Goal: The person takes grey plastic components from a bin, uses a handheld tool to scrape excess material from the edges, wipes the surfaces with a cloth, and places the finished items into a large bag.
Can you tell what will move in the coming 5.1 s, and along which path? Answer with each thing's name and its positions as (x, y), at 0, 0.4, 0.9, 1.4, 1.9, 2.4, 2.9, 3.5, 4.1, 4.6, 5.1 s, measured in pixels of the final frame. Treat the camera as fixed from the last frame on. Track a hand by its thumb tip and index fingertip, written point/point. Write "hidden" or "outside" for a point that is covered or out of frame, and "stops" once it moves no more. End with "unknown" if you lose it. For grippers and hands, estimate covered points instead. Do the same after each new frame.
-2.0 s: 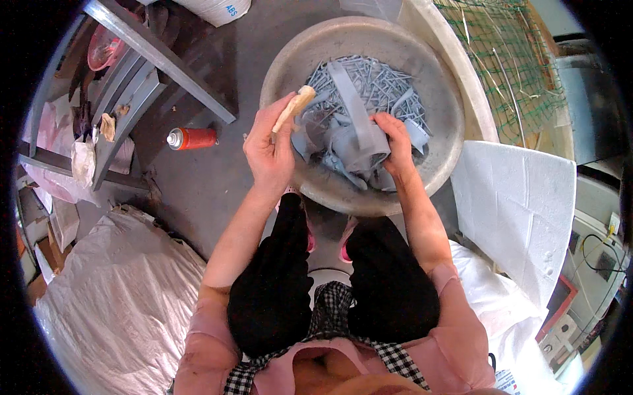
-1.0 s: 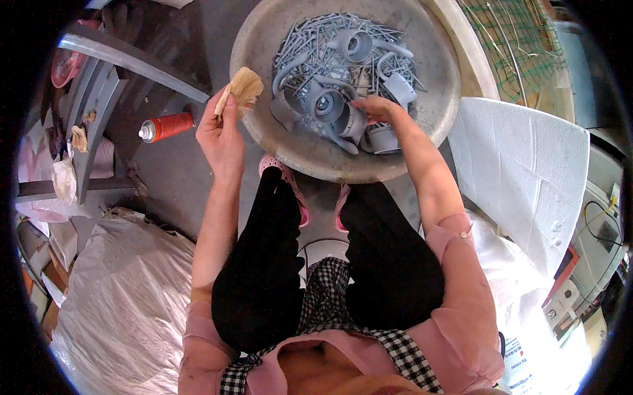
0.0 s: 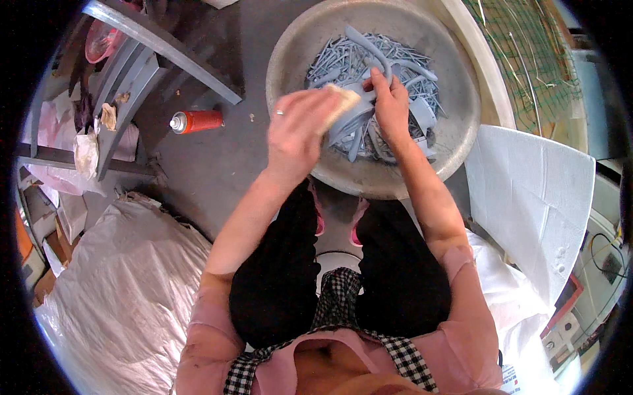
beige cloth: (339, 103) (312, 101) (294, 100) (334, 101) (270, 65) (282, 80) (347, 90) (284, 91) (295, 100) stops
grey plastic ring with curved handle: (352, 111) (352, 102) (359, 97) (351, 104) (340, 115) (335, 132) (349, 139) (386, 104) (406, 90) stops
grey plastic ring with curved handle: (422, 114) (422, 114) (422, 114) (422, 114) (422, 114) (422, 114) (422, 114) (424, 112) (425, 111) (451, 126) (438, 133)
left hand: (323, 119)/(335, 98) (295, 120)/(310, 94) (286, 110)/(291, 90) (317, 119)/(327, 93) (261, 75)/(262, 61) (268, 83)/(273, 74) (327, 113)/(350, 92) (277, 96)/(279, 83) (288, 105)/(289, 96) (280, 103)/(282, 94) (282, 101)/(286, 92)
right hand: (373, 72)/(368, 83) (383, 70)/(377, 81) (369, 77)/(383, 81) (343, 112)/(361, 102) (331, 129)/(356, 111) (334, 126)/(343, 109) (340, 128)/(348, 109) (397, 91)/(396, 78) (408, 117)/(428, 96) (464, 135)/(458, 106) (449, 118)/(438, 98)

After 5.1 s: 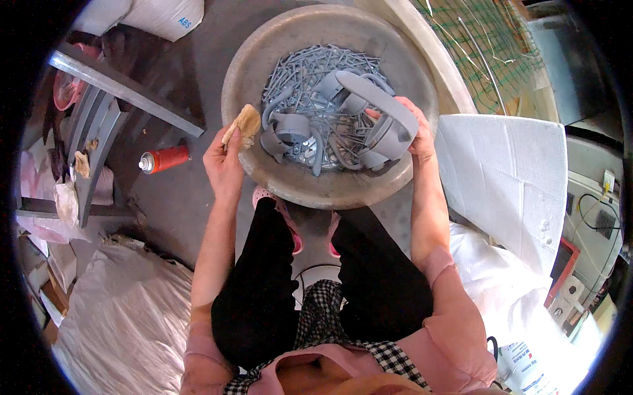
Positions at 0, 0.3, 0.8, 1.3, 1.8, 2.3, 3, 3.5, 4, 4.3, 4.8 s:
beige cloth: (244, 125) (244, 124) (269, 104) (249, 111) (242, 132) (246, 133) (243, 132) (241, 132) (242, 130) (238, 130) (232, 132)
grey plastic ring with curved handle: (331, 86) (331, 86) (331, 86) (331, 86) (331, 86) (332, 83) (340, 92) (324, 128) (287, 71) (282, 69) (282, 69)
grey plastic ring with curved handle: (392, 134) (379, 141) (344, 142) (336, 141) (397, 114) (385, 117) stops
left hand: (236, 130)/(239, 121) (237, 131)/(241, 119) (260, 131)/(267, 104) (239, 125)/(245, 104) (235, 140)/(236, 126) (239, 141)/(240, 128) (238, 140)/(237, 131) (234, 140)/(235, 126) (234, 141)/(235, 126) (232, 140)/(232, 127) (227, 140)/(227, 130)
right hand: (405, 116)/(392, 99) (391, 114)/(378, 106) (360, 138)/(341, 117) (354, 140)/(332, 117) (408, 122)/(404, 101) (326, 98)/(335, 68) (349, 122)/(350, 108) (343, 151)/(340, 121) (311, 80)/(295, 65) (282, 114)/(289, 97) (353, 102)/(357, 79)

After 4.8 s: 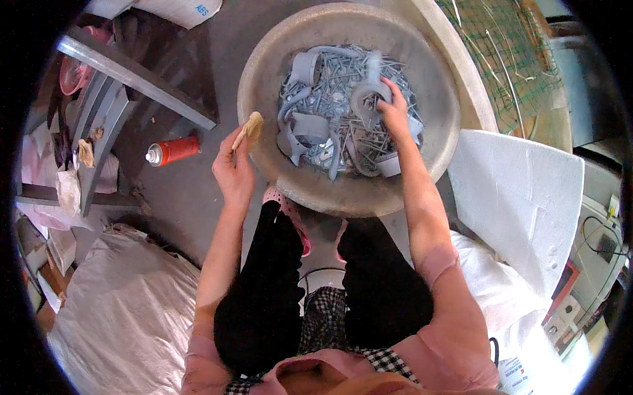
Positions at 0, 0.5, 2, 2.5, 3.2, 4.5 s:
beige cloth: (249, 130) (255, 126) (260, 127) (297, 158) (315, 162) (295, 117)
grey plastic ring with curved handle: (371, 101) (381, 142) (400, 102) stops
grey plastic ring with curved handle: (311, 128) (311, 128) (329, 128) (301, 137) (315, 136) (318, 158)
left hand: (243, 139)/(244, 128) (249, 135)/(251, 122) (242, 130)/(254, 117) (280, 150)/(301, 135) (296, 159)/(317, 148) (281, 143)/(297, 115)
right hand: (376, 107)/(381, 83) (388, 141)/(379, 113) (342, 145)/(346, 118) (329, 193)/(321, 189) (326, 155)/(321, 119) (325, 165)/(320, 131)

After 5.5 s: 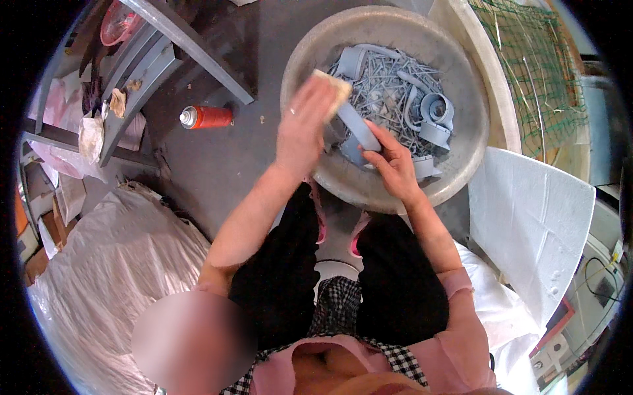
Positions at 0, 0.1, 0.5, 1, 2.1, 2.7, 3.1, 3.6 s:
beige cloth: (333, 92) (348, 108) (326, 87) (335, 104) (324, 114) (315, 109) (305, 109) (308, 106)
grey plastic ring with curved handle: (358, 144) (363, 141) (356, 147) (360, 142) (354, 144) (372, 131) (396, 119) (356, 141)
left hand: (321, 113)/(336, 91) (329, 127)/(348, 106) (310, 106)/(321, 84) (336, 127)/(339, 105) (323, 106)/(321, 90) (313, 100)/(325, 106) (303, 93)/(316, 97) (307, 97)/(318, 99)
right hand: (366, 155)/(365, 124) (368, 150)/(368, 119) (364, 160)/(361, 129) (365, 155)/(364, 123) (363, 164)/(359, 131) (365, 165)/(355, 134) (374, 161)/(352, 136) (363, 165)/(358, 136)

